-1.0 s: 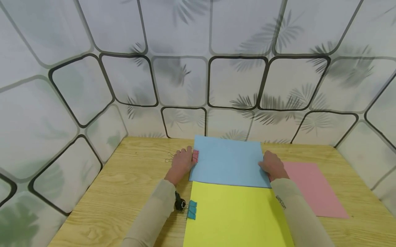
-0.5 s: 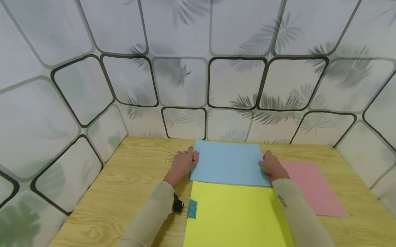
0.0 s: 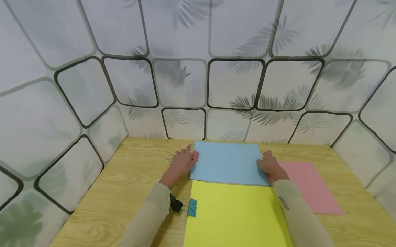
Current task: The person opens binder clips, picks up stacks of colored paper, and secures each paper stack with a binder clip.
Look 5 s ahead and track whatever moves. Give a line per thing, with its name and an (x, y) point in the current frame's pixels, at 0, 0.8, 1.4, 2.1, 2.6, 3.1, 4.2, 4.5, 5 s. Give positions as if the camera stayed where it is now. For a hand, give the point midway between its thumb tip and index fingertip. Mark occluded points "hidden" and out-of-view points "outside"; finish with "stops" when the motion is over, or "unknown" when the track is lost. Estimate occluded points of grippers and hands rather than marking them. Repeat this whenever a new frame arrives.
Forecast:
left hand: (192, 151) (178, 148) (172, 148) (166, 149) (166, 149) (169, 154) stops
right hand: (262, 158) (267, 155) (267, 159) (276, 163) (292, 172) (287, 178) (282, 181) stops

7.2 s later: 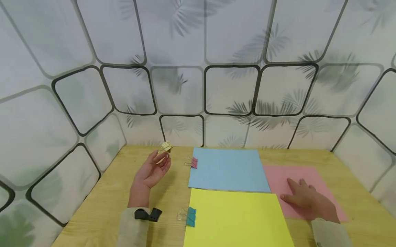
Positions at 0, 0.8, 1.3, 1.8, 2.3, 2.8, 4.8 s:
yellow binder clip: (166, 147) (161, 147) (154, 147) (155, 146) (147, 146) (149, 147) (153, 143)
left hand: (163, 151) (159, 151) (154, 151) (154, 152) (149, 151) (150, 151) (153, 148)
right hand: (284, 187) (285, 186) (286, 185) (293, 182) (306, 189) (312, 192) unknown

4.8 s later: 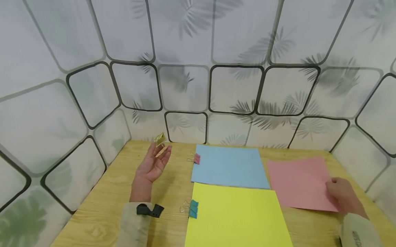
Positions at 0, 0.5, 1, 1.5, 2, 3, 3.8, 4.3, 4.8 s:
pink paper stack: hidden (308, 173) (292, 160) (274, 145) (259, 146) (252, 148) (248, 147) stops
yellow binder clip: (160, 138) (162, 138) (164, 137) (175, 136) (176, 133) (191, 140) (201, 149) stops
left hand: (160, 143) (162, 142) (163, 141) (172, 141) (177, 141) (184, 146) (192, 149) stops

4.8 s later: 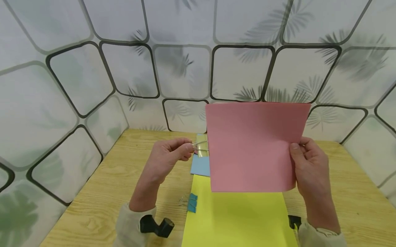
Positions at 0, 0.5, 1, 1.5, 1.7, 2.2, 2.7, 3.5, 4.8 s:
pink paper stack: (254, 148) (253, 148) (251, 148) (250, 146) (249, 146) (248, 147) (247, 147) (245, 147) (241, 147)
right hand: (289, 140) (288, 141) (286, 141) (283, 142) (283, 144) (281, 144) (280, 143) (277, 143) (274, 147)

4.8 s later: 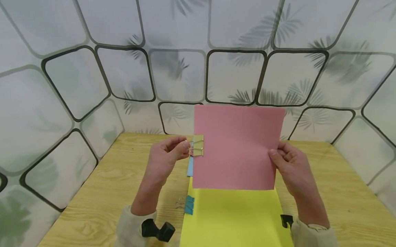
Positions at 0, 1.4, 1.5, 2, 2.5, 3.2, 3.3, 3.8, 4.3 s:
pink paper stack: (236, 148) (240, 147) (240, 147) (244, 150) (244, 153) (275, 165) (281, 166) (304, 172) (319, 180)
yellow binder clip: (198, 145) (201, 147) (201, 148) (207, 155) (207, 155) (240, 164) (246, 166) (271, 172) (286, 178)
left hand: (187, 141) (190, 144) (191, 145) (197, 154) (198, 155) (231, 164) (238, 165) (263, 171) (279, 178)
right hand: (268, 147) (272, 147) (272, 147) (276, 149) (277, 153) (306, 162) (312, 164) (333, 170) (348, 178)

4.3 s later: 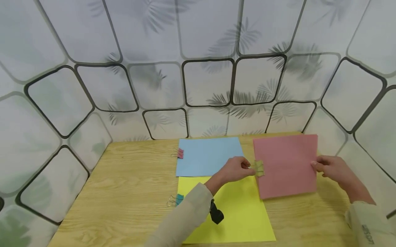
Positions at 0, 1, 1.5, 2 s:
pink paper stack: (286, 166) (295, 172) (293, 172) hidden
yellow binder clip: (259, 168) (268, 173) (268, 172) hidden
left hand: (253, 168) (262, 172) (261, 175) unknown
right hand: (311, 162) (318, 168) (315, 172) unknown

